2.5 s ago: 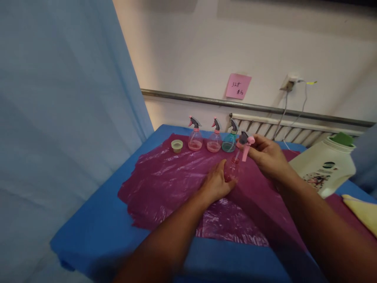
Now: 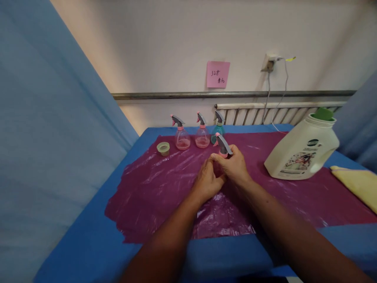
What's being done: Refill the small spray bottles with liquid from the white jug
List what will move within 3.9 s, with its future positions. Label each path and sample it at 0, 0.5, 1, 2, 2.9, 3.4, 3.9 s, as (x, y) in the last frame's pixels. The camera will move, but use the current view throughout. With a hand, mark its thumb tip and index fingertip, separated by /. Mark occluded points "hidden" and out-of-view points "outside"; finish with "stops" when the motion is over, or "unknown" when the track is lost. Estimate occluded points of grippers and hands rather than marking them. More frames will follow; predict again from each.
clear pink spray bottle: (218, 167) (219, 166) (221, 160) (232, 138) (235, 137) stops
pink and grey spray head: (223, 145) (221, 145) (225, 139) (230, 114) (237, 119) stops
teal spray bottle: (216, 134) (216, 134) (216, 134) (216, 134) (216, 166) (215, 167) (217, 169)
green and grey spray head: (219, 118) (219, 118) (219, 118) (219, 118) (217, 143) (216, 152) (218, 152)
right hand: (212, 154)/(223, 154) (219, 158)/(219, 149) (221, 148)/(225, 148) (222, 119)/(226, 112) (219, 151)/(222, 155) (217, 161)/(215, 155) (217, 162)/(220, 155)

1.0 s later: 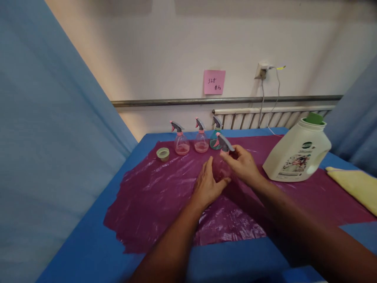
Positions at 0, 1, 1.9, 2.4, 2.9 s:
clear pink spray bottle: (221, 164) (231, 142) (234, 142) stops
pink and grey spray head: (224, 143) (229, 119) (236, 124) stops
teal spray bottle: (215, 141) (215, 141) (217, 170) (217, 171) (219, 173)
green and grey spray head: (216, 123) (216, 123) (217, 147) (217, 156) (218, 157)
left hand: (229, 179)/(213, 157) (218, 174)/(213, 159) (226, 176)/(214, 160) unknown
right hand: (222, 153)/(224, 152) (221, 124)/(224, 117) (220, 155)/(223, 159) (217, 165)/(216, 159) (218, 166)/(221, 159)

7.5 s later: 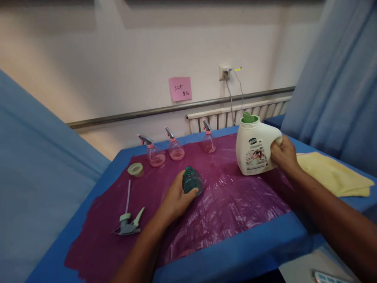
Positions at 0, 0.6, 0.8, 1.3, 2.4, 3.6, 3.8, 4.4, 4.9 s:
white detergent jug: (256, 148) (236, 151) (238, 154) (240, 156) (229, 164) (225, 166) stops
teal spray bottle: (191, 183) (192, 185) (192, 184) (184, 179) (170, 174) (170, 176) (171, 176) (173, 175) (174, 174)
right hand: (268, 140)/(269, 142) (249, 138)/(247, 136) (251, 142)/(245, 136) (249, 141)/(242, 137) (235, 147)/(231, 142) (229, 147)/(226, 144) stops

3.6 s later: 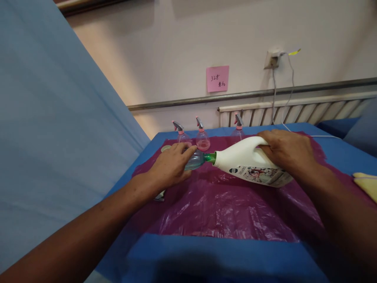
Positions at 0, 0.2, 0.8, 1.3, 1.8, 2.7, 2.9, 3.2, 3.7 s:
teal spray bottle: (194, 160) (194, 160) (196, 159) (197, 158) (199, 156) (201, 154) (202, 154) (205, 154) (211, 155)
left hand: (187, 171)/(197, 149) (186, 171)/(198, 150) (187, 169)/(201, 148) (187, 166)/(203, 147) (187, 162)/(204, 146) (190, 158)/(208, 144) (190, 158)/(208, 144) (191, 156)/(210, 145) (199, 153)/(212, 146)

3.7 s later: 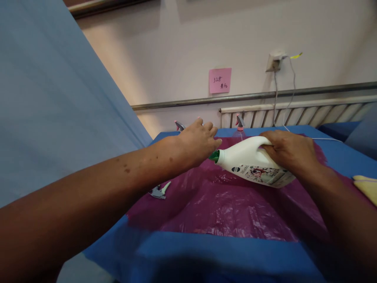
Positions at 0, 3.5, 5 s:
white detergent jug: (255, 163) (302, 157) (302, 157)
teal spray bottle: (212, 154) (219, 169) (218, 168)
green and grey spray head: (159, 192) (181, 132) (213, 151)
left hand: (201, 152)/(214, 146) (223, 179)/(215, 161) (222, 178)/(217, 163)
right hand: (264, 143)/(260, 139) (187, 139)/(185, 128) (212, 159)/(216, 154)

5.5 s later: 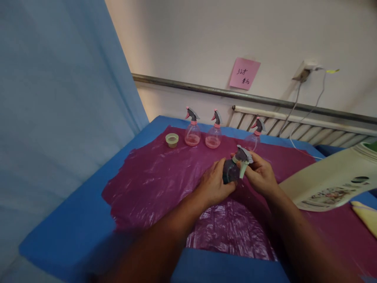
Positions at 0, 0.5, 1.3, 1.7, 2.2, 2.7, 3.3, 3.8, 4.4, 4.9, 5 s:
teal spray bottle: (230, 171) (229, 171) (230, 171) (229, 171) (228, 171) (229, 169) (228, 171) (230, 170) (232, 172) (234, 143) (234, 142)
green and grey spray head: (243, 156) (236, 153) (237, 150) (238, 148) (240, 150) (240, 149) (239, 149) (240, 151) (244, 148) (242, 122) (240, 121)
right hand: (235, 163)/(234, 155) (231, 161)/(243, 159) (238, 159)/(237, 158) (233, 157)/(235, 153) (227, 157)/(239, 156) (239, 159)/(236, 155) (229, 158)/(238, 154) (226, 164)/(236, 157) (237, 158)/(237, 152) (243, 128)/(242, 125) (242, 127)/(241, 125)

